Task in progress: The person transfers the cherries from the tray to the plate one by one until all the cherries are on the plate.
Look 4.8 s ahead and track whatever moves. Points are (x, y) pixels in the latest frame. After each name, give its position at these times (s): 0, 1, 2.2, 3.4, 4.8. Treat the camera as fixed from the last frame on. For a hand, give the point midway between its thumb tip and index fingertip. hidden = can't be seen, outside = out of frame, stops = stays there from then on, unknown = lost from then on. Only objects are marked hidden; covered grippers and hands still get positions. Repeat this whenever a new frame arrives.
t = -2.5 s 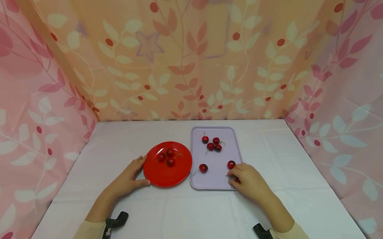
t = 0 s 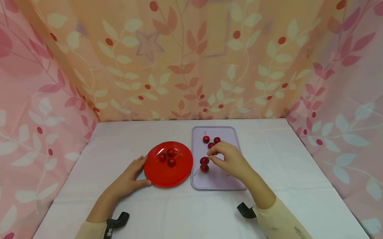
red cherry with stem: (205, 161) (172, 159) (160, 166) (166, 174) (166, 174)
right hand: (208, 158) (174, 153) (159, 163) (191, 169) (196, 173)

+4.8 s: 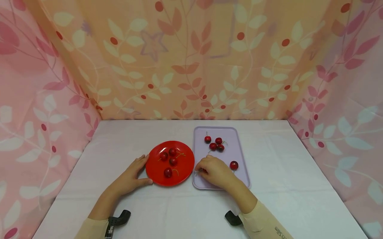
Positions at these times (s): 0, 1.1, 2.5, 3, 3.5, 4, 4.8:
red cherry with stem: hidden (205, 165) (181, 160) (177, 168) stops
right hand: (197, 173) (206, 161) (185, 154) (180, 164) (182, 164) (196, 161) (221, 169)

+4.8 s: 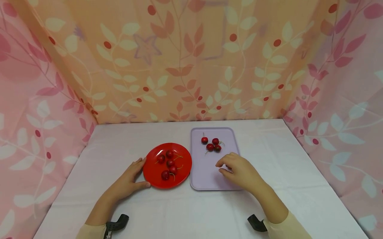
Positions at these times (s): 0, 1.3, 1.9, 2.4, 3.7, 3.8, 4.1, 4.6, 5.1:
red cherry with stem: (231, 165) (231, 165) (231, 163) hidden (222, 158) (220, 157) (214, 153) (198, 150) (179, 149)
right hand: (218, 170) (227, 176) (228, 177) (227, 171) (227, 156) (225, 154) (220, 151) (203, 145) (183, 143)

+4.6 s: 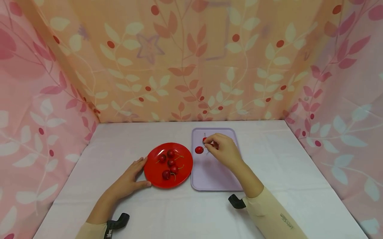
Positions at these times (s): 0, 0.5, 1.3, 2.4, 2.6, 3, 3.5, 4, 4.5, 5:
red cherry with stem: (199, 150) (180, 149) (168, 165) (166, 168) stops
right hand: (204, 145) (184, 143) (175, 152) (182, 154) (188, 154) (200, 152) (213, 152) (220, 148) (223, 143) (224, 138)

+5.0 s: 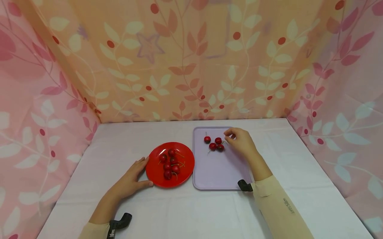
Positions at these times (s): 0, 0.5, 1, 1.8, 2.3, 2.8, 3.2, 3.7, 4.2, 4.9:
red cherry with stem: (218, 141) (218, 141) (218, 141) (217, 141) (218, 139) (214, 138) (203, 140) (184, 149) (179, 155) (181, 159)
right hand: (225, 137) (225, 141) (225, 142) (225, 139) (223, 137) (218, 134) (204, 135) (184, 146) (178, 151) (181, 153)

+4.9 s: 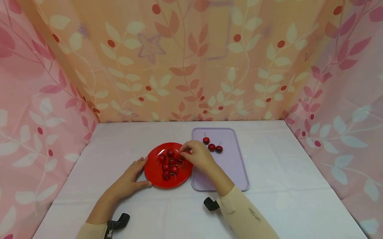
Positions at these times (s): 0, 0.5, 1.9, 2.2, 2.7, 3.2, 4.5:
red cherry with stem: (211, 147) (211, 147) (211, 147) (211, 147) (211, 146) hidden (195, 147)
right hand: (180, 153) (192, 151) (206, 154) (206, 155) (206, 155) (208, 152) (193, 141)

